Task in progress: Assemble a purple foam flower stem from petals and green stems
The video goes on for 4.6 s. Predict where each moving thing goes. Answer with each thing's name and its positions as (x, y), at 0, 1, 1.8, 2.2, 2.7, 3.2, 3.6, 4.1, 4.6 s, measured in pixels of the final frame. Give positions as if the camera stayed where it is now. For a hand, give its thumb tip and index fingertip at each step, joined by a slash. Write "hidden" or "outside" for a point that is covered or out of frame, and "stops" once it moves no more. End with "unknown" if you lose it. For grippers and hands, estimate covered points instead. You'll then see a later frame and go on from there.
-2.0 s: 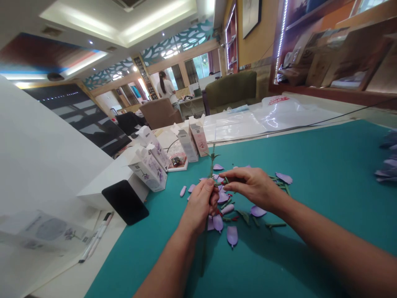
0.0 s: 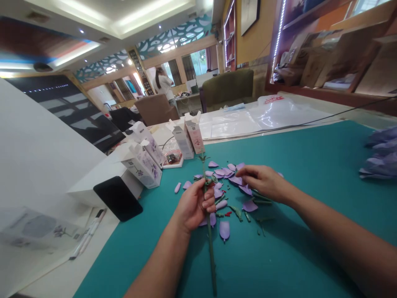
long green branched stem: (208, 218) (206, 217) (191, 218) (193, 219) (200, 217) (204, 218) (204, 219) (205, 219) (203, 222)
small green flower base connector: (210, 180) (211, 185) (190, 175) (195, 178) (207, 182) (210, 184) (211, 185) (212, 186) (205, 181)
purple foam petal: (221, 204) (221, 204) (220, 204) (219, 194) (219, 175) (218, 177) (219, 179) (221, 180) (211, 175)
left hand: (206, 178)/(211, 187) (207, 180)/(210, 188) (185, 173)/(190, 179) (195, 176)/(190, 190) (208, 182)/(200, 192) (212, 184)/(204, 192) (214, 185)/(206, 192) (216, 185)/(208, 192) (207, 180)/(200, 192)
right hand: (243, 178)/(235, 180) (255, 170)/(252, 174) (227, 200)/(222, 202) (222, 202)/(221, 204) (217, 176)/(219, 176) (216, 179)/(216, 178) (217, 182)/(217, 181) (218, 183)/(217, 183) (224, 172)/(221, 173)

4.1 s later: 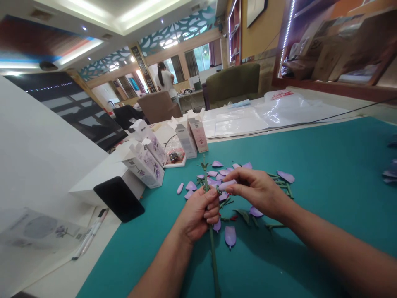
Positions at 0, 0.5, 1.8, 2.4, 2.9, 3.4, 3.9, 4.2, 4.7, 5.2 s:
long green branched stem: (210, 227) (207, 230) (196, 226) (197, 220) (199, 226) (201, 225) stops
small green flower base connector: (218, 190) (209, 184) (194, 180) (195, 178) (201, 182) (205, 184) stops
purple foam petal: (228, 185) (217, 179) (196, 173) (200, 172) (206, 177) (210, 179) (212, 179) stops
purple foam petal: hidden hidden hidden (225, 195) (222, 183) (220, 186) stops
left hand: (222, 190)/(213, 196) (211, 183)/(204, 195) (191, 176)/(192, 187) (188, 173)/(193, 184) (203, 182)/(197, 192) (207, 183)/(197, 193) (208, 184)/(198, 194) (208, 184)/(199, 194) stops
right hand: (224, 187)/(223, 186) (231, 175)/(227, 175) (208, 199)/(210, 200) (222, 194)/(228, 197) (219, 185)/(227, 192) (220, 187)/(224, 193) stops

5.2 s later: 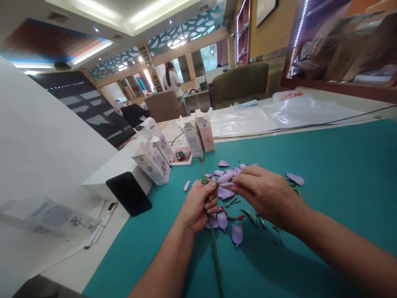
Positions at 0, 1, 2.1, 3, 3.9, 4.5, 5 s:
long green branched stem: (212, 223) (195, 213) (212, 225) (215, 227) (212, 227) (181, 207) (178, 210)
small green flower base connector: (217, 182) (191, 174) hidden (217, 190) (217, 188) (167, 172) (166, 172)
purple foam petal: (225, 177) (197, 164) (215, 185) (227, 188) (226, 182) (174, 159) (173, 160)
purple foam petal: (227, 185) (201, 171) (218, 197) (230, 201) (230, 194) (175, 166) (173, 167)
purple foam petal: hidden hidden (231, 177) (233, 185) (230, 184) (178, 158) (177, 159)
left hand: (220, 182)/(210, 191) (192, 173)/(188, 182) (211, 185)/(207, 196) (219, 189)/(216, 194) (219, 188)/(211, 193) (169, 168)/(169, 180) (168, 168)/(169, 180)
right hand: (231, 186)/(234, 192) (207, 195)/(208, 199) (231, 178)/(233, 182) (235, 183)/(240, 185) (232, 178)/(236, 181) (218, 184)/(216, 187) unknown

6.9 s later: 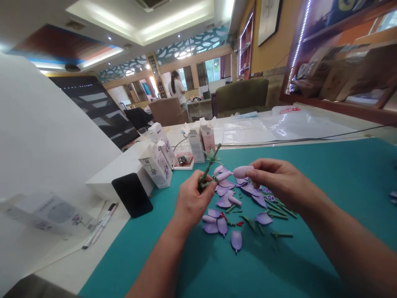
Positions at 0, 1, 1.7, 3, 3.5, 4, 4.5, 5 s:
long green branched stem: (200, 186) (204, 191) (205, 191) (205, 191) (205, 191) (202, 188) (214, 218) (218, 221)
purple foam petal: (219, 170) hidden hidden hidden hidden hidden (221, 165) (219, 180)
purple foam petal: (224, 175) hidden hidden hidden hidden hidden (230, 182) (228, 192)
purple foam petal: hidden hidden hidden hidden hidden hidden (228, 169) (227, 182)
purple foam petal: (243, 171) (228, 183) (227, 183) (227, 184) (227, 184) (228, 183) (236, 167) (234, 178)
right hand: (243, 172)/(244, 178) (231, 181)/(236, 191) (230, 182)/(233, 191) (229, 183)/(237, 194) (228, 184)/(236, 194) (228, 183)/(238, 191) (241, 194)/(236, 156) (232, 197)/(228, 162)

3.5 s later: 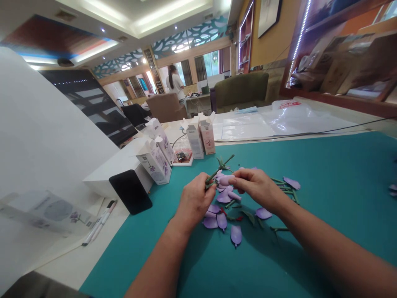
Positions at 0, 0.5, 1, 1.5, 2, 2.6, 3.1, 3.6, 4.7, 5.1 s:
long green branched stem: (203, 187) (201, 184) (213, 214) (218, 216) (218, 214) (219, 216) (213, 219) (204, 201) (207, 198) (212, 187)
purple foam petal: hidden hidden (220, 160) (218, 176) (218, 176) (221, 180) (228, 171) (215, 160) (209, 166) (205, 166)
purple foam petal: hidden hidden (229, 178) (228, 187) (225, 186) (228, 189) (231, 179) (218, 164) (212, 167) (207, 168)
purple foam petal: hidden hidden (227, 164) (226, 178) (226, 179) (230, 181) (231, 172) (217, 160) (208, 166) (203, 166)
purple foam petal: (226, 180) (226, 178) (232, 162) (230, 174) (231, 175) (233, 178) (229, 167) (217, 156) (214, 163) (211, 165)
left hand: (213, 185)/(210, 188) (214, 184)/(211, 187) (218, 174)/(209, 179) (216, 185)/(213, 189) (217, 186)/(218, 190) (219, 186)/(220, 192) (217, 186)/(215, 177) (206, 178)/(209, 168) (218, 184)/(222, 175) (219, 188)/(223, 180)
right hand: (227, 179)/(235, 190) (227, 178)/(237, 186) (240, 190)/(235, 151) (231, 192)/(227, 157) (233, 186)/(228, 156) (233, 195)/(221, 168) (242, 177)/(238, 147) (267, 148)/(263, 144) (265, 177)/(264, 178) (266, 180)/(263, 179)

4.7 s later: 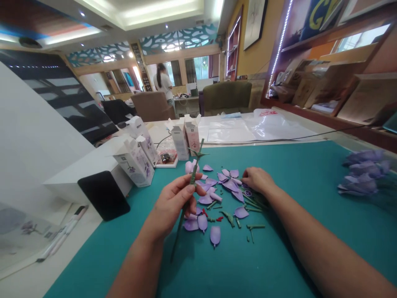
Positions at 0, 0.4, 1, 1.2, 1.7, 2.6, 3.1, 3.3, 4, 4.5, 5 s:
long green branched stem: (186, 200) (193, 189) (186, 189) (187, 189) (188, 191) (187, 195) stops
purple foam petal: (190, 168) (186, 168) (181, 168) (181, 168) (183, 168) (189, 169) (195, 171) (193, 171) (188, 169) stops
purple foam petal: (193, 170) (189, 171) (183, 170) (184, 171) (185, 171) (191, 170) (197, 172) (195, 172) (190, 171) stops
purple foam petal: (189, 168) (184, 168) (179, 168) (179, 169) (181, 169) (187, 169) (193, 172) (192, 171) (186, 169) stops
purple foam petal: (195, 166) (192, 167) (186, 167) (187, 168) (188, 167) (195, 168) (202, 171) (201, 170) (194, 168) stops
short green stem piece: hidden (242, 180) (219, 180) (211, 181) (206, 182) stops
right hand: (244, 179)/(243, 180) (245, 181)/(243, 181) (223, 181)/(226, 184) (215, 183)/(220, 187) (211, 184)/(215, 187) (211, 183)/(214, 189) (209, 185)/(211, 187) (209, 184)/(211, 187) (209, 186)/(211, 189) stops

